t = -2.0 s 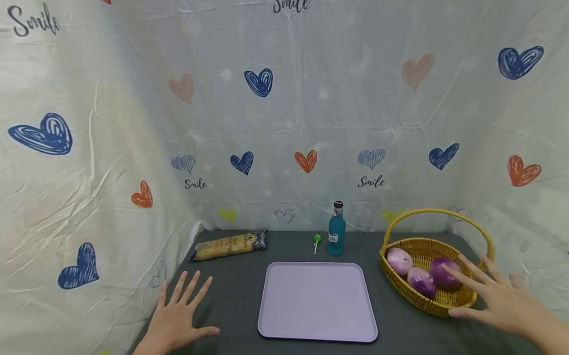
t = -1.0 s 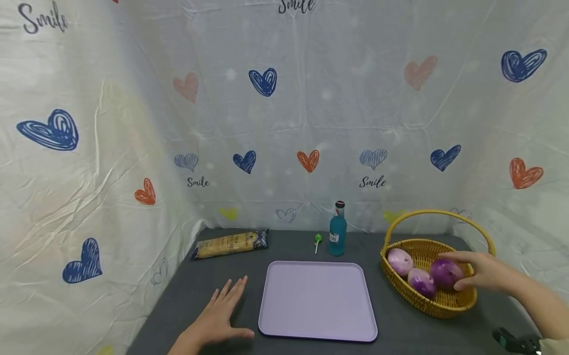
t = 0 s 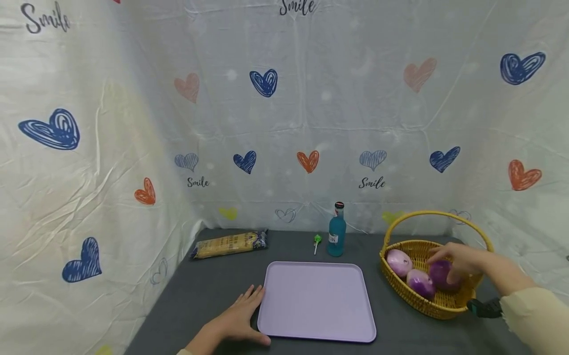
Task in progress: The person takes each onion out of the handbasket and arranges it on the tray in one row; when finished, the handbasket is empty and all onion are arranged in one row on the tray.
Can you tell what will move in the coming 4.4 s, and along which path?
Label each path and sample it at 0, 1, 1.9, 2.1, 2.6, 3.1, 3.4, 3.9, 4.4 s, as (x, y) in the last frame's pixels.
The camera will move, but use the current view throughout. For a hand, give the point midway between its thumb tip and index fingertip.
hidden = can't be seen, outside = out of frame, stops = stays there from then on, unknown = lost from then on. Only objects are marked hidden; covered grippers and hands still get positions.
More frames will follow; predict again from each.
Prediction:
dark purple onion: (445, 275) (444, 276) (433, 256) (430, 255) (424, 258) (410, 257) (399, 257) (380, 258) (364, 260)
right hand: (438, 273) (440, 278) (425, 256) (423, 254) (419, 255) (407, 252) (395, 252) (377, 254) (359, 256)

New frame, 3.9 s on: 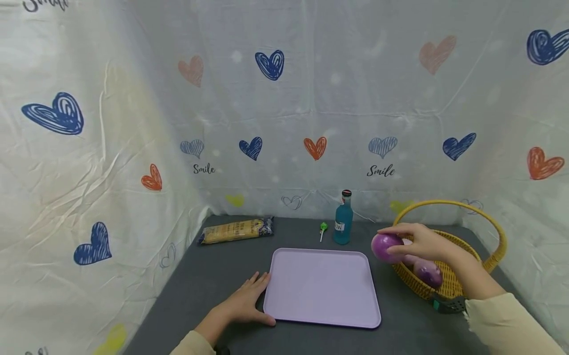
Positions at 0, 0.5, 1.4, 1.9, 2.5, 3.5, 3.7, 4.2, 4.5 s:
dark purple onion: (388, 248) (371, 249) (345, 253) (334, 254) (323, 257) (309, 260) (305, 261) (297, 265) (293, 266)
right hand: (384, 243) (366, 245) (339, 248) (328, 250) (316, 254) (303, 256) (299, 258) (290, 261) (286, 263)

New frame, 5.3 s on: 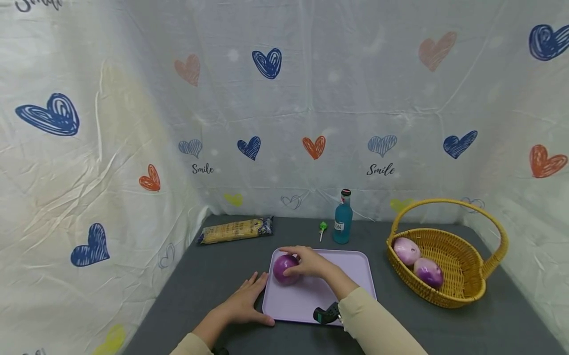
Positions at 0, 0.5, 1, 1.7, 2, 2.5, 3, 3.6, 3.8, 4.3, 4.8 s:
right hand: (279, 262) (279, 263) (281, 259) (293, 253) (300, 251) (313, 250) (328, 249) (347, 250) (354, 251) (369, 249) (393, 250)

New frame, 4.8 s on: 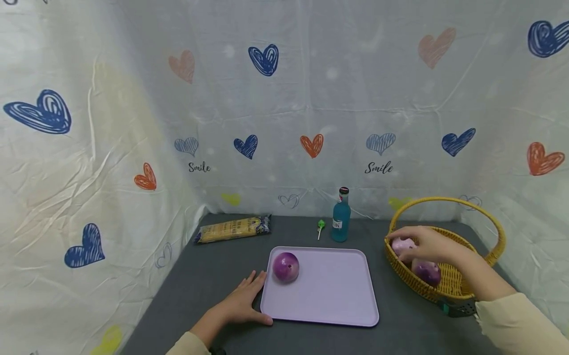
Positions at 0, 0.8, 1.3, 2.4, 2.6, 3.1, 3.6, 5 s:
purple and white onion: (427, 272) (427, 272) (425, 269) (428, 262) (428, 259) (421, 251) (408, 247) (374, 244)
right hand: (391, 248) (422, 263) (421, 266) (423, 257) (423, 254) (417, 247) (403, 242) (368, 240)

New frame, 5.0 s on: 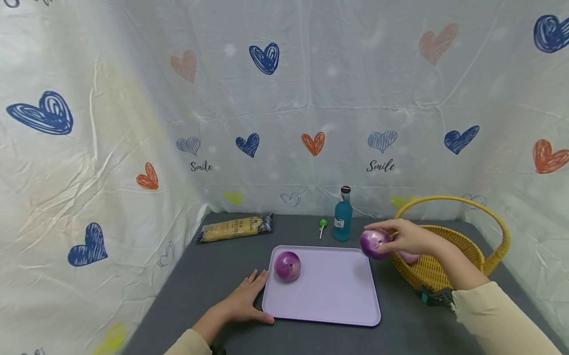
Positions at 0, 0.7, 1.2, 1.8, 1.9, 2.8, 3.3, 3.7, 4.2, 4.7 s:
purple and white onion: (376, 244) (355, 247) (343, 250) (330, 258) (329, 260) (323, 268) stops
right hand: (370, 240) (350, 244) (338, 248) (324, 256) (323, 258) (317, 265) (320, 262) (326, 255) (339, 252) (353, 250)

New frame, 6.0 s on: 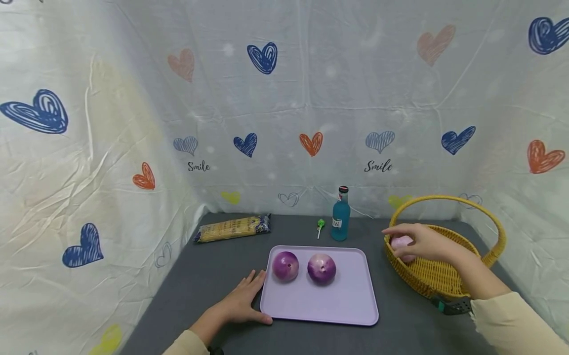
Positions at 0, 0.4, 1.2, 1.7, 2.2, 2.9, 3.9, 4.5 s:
right hand: (387, 244) (398, 242) (401, 245) (399, 247) (398, 248) (408, 242) (404, 241) (395, 241)

